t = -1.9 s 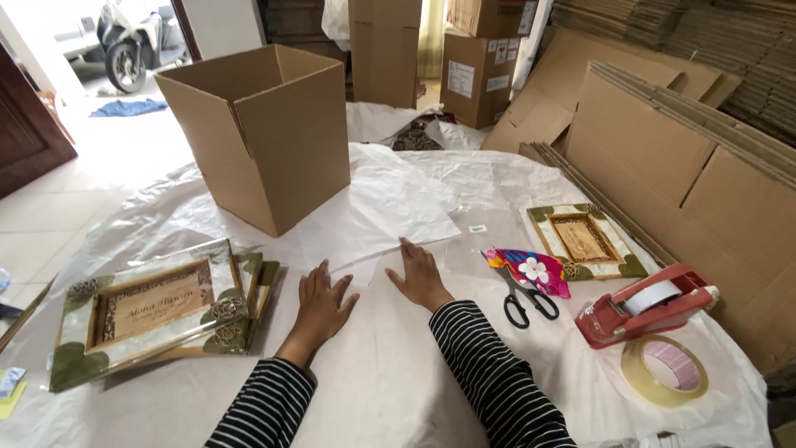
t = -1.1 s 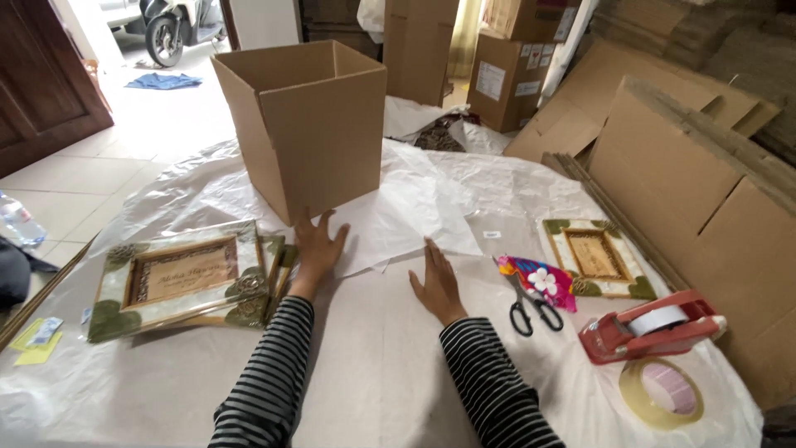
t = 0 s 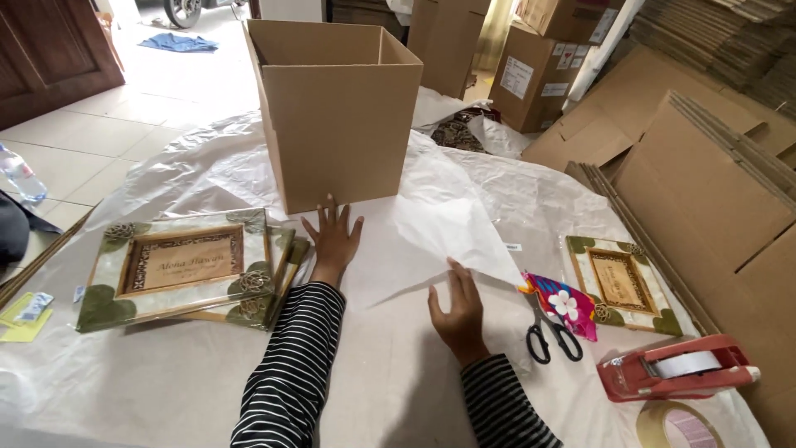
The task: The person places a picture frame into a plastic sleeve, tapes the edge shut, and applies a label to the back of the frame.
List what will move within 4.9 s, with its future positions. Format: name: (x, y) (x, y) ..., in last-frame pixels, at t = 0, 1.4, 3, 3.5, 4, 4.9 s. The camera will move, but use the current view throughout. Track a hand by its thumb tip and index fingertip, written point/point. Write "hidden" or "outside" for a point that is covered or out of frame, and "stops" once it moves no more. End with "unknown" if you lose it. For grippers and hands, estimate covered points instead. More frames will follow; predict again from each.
translucent white wrapping sheet: (417, 243) (415, 314) (434, 319) (462, 262) stops
green and white picture frame: (182, 264) (182, 264) (182, 264) (204, 258) (208, 267) (441, 333)
left hand: (362, 216)/(347, 207) (381, 247)/(374, 228) (257, 301)/(225, 265) (120, 291)/(103, 302) (132, 323)/(132, 316) (370, 368)/(369, 347)
right hand: (431, 286)/(445, 272) (457, 426)/(469, 424) (472, 411)/(507, 390) unknown

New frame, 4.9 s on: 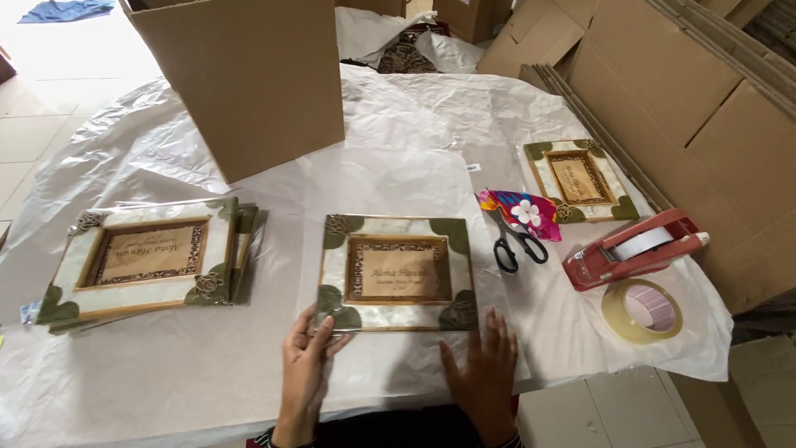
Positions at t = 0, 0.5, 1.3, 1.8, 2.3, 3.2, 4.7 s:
translucent white wrapping sheet: (398, 199) (398, 199) (398, 199) (398, 199) (402, 321) (419, 197) (404, 189)
green and white picture frame: (398, 273) (397, 264) (402, 255) (404, 256) (396, 258) stops
left hand: (329, 323)/(327, 304) (341, 305)/(338, 294) (348, 299)/(353, 289) (360, 313)/(337, 271) (455, 264)/(446, 251) (493, 215)/(460, 184) (484, 200)/(473, 207)
right hand: (441, 346)/(474, 321) (444, 348)/(472, 315) (450, 360)/(474, 325) (481, 354)/(520, 329) (473, 333)/(510, 311) (471, 344)/(476, 330) (473, 358)/(476, 344)

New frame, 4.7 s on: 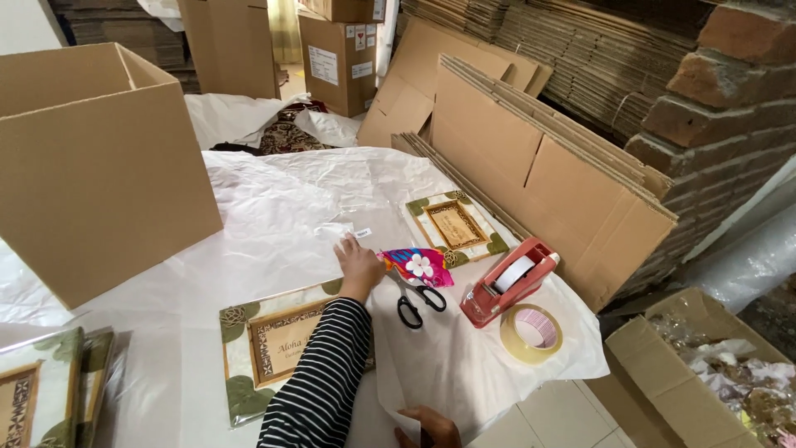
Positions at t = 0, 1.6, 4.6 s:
translucent white wrapping sheet: (292, 268) (276, 273) (300, 272)
left hand: (378, 260)/(370, 268) (341, 246)/(340, 234) (335, 225)/(301, 206)
right hand: (397, 428)/(398, 411) (407, 441)/(394, 439) (409, 440)/(406, 443)

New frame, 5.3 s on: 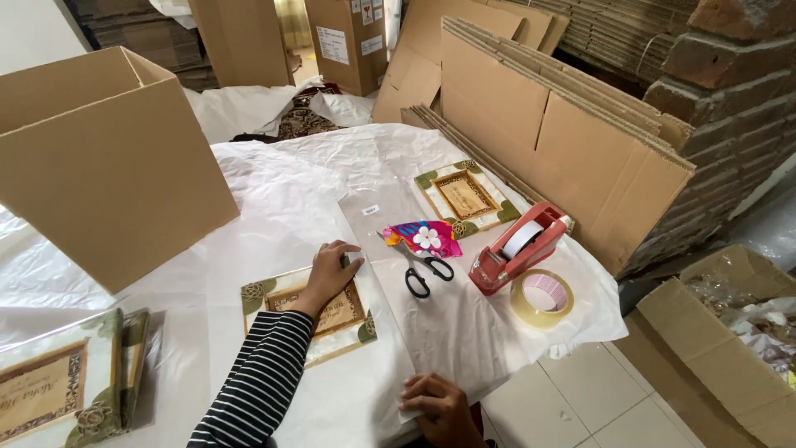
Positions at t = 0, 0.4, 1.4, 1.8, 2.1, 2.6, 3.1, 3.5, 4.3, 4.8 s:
translucent white wrapping sheet: (298, 255) (310, 269) (322, 375) (326, 378) (329, 373) (330, 375) (330, 378) (322, 384) (312, 385) (310, 381)
left hand: (362, 259)/(362, 251) (360, 257)/(359, 248) (356, 258)/(349, 239) (357, 259)/(348, 237) (357, 259)/(347, 236) (356, 259)/(347, 237) (356, 260)/(345, 236) (330, 257)/(315, 237) (222, 331)/(214, 311) (240, 337)/(233, 304)
right hand: (408, 403)/(403, 411) (417, 401)/(407, 366) (423, 406)/(391, 390) (424, 405)/(394, 394) (418, 409)/(405, 397) (424, 415)/(421, 409) (379, 359)/(376, 326) (379, 359)/(371, 327) stops

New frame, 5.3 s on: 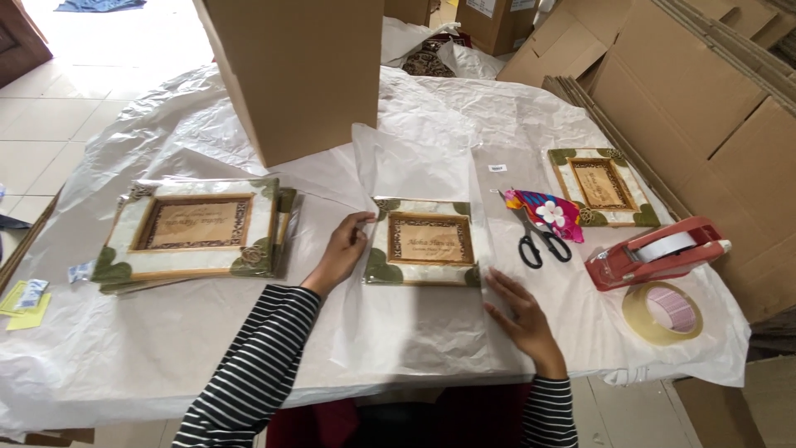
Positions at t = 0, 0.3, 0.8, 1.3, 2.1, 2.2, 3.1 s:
translucent white wrapping sheet: (423, 299) (420, 298) (424, 297) (422, 291) (437, 189) (438, 189) (423, 288)
left hand: (364, 235)/(374, 214) (370, 242)/(376, 217) (390, 243)/(374, 205) (373, 194)/(364, 160) (376, 166)/(366, 155) (376, 171)/(373, 146) (359, 242)/(340, 240)

